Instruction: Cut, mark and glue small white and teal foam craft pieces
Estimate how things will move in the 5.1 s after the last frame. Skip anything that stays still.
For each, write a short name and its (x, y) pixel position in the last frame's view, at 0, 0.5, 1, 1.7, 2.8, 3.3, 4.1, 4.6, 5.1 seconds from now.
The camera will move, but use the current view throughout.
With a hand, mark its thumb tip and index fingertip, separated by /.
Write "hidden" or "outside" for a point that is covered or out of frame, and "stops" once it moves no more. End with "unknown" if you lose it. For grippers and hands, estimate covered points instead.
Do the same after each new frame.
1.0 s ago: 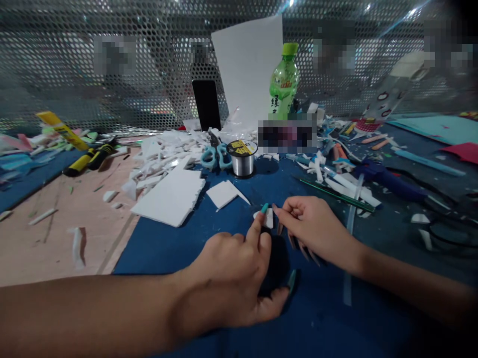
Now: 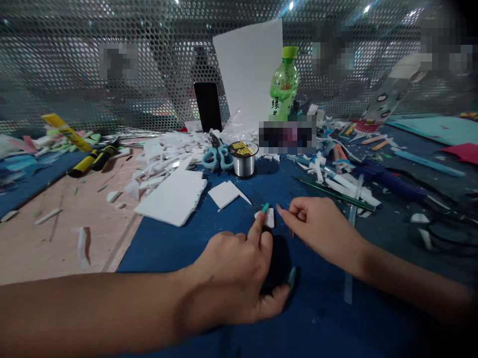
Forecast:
right hand: (282, 210)/(297, 231) (285, 209)/(301, 228) (285, 210)/(304, 227) (286, 211)/(304, 227) (287, 211)/(302, 228) (289, 209)/(303, 226) (291, 210)/(306, 226) stops

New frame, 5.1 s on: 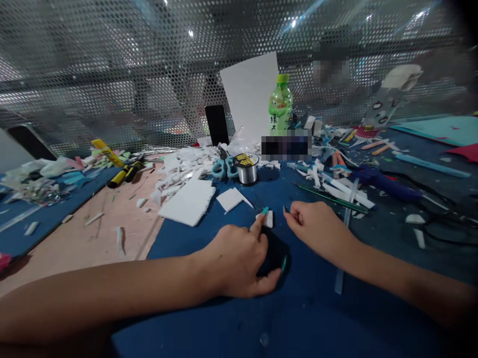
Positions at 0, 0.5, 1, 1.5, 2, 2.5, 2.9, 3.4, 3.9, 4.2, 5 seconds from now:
right hand: (290, 214)/(300, 225) (291, 214)/(302, 226) (291, 214)/(300, 225) (291, 214)/(300, 224) (291, 216)/(304, 227) (292, 218)/(306, 229) (290, 217)/(303, 228) (289, 214)/(302, 227) (290, 212)/(300, 225) (290, 216)/(300, 227) (294, 206)/(302, 213)

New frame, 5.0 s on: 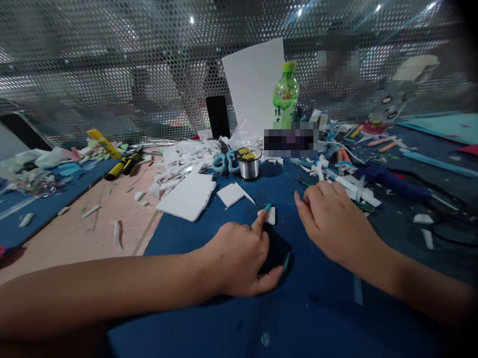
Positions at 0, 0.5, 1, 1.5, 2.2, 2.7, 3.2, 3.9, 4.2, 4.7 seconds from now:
right hand: (298, 203)/(305, 209) (287, 200)/(286, 202) (283, 210)/(285, 210) (283, 215)/(293, 227) (285, 219)/(294, 232) (287, 217)/(293, 230) (285, 215)/(295, 231) (287, 211)/(294, 219) (288, 212)/(296, 223) (288, 212)/(299, 222)

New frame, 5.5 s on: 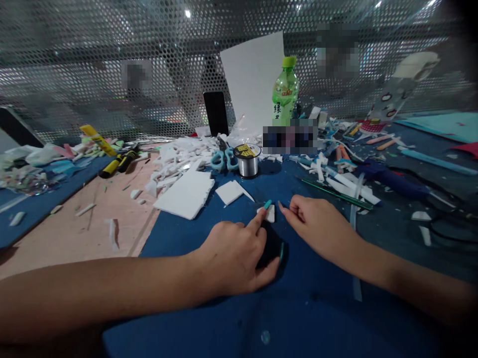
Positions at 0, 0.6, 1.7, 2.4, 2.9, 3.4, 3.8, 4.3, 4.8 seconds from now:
left hand: (275, 259)/(255, 242) (259, 232)/(262, 228) (263, 235)/(261, 219) (264, 230)/(259, 212) (274, 256)/(268, 214) (281, 260)/(274, 205) stops

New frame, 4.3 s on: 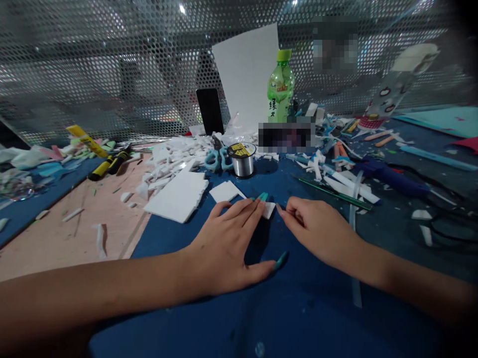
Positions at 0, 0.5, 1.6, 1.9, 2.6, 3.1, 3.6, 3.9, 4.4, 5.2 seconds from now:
left hand: (276, 264)/(268, 205) (277, 262)/(269, 206) (279, 265)/(268, 210) (278, 267)/(270, 210) (280, 273)/(268, 206) stops

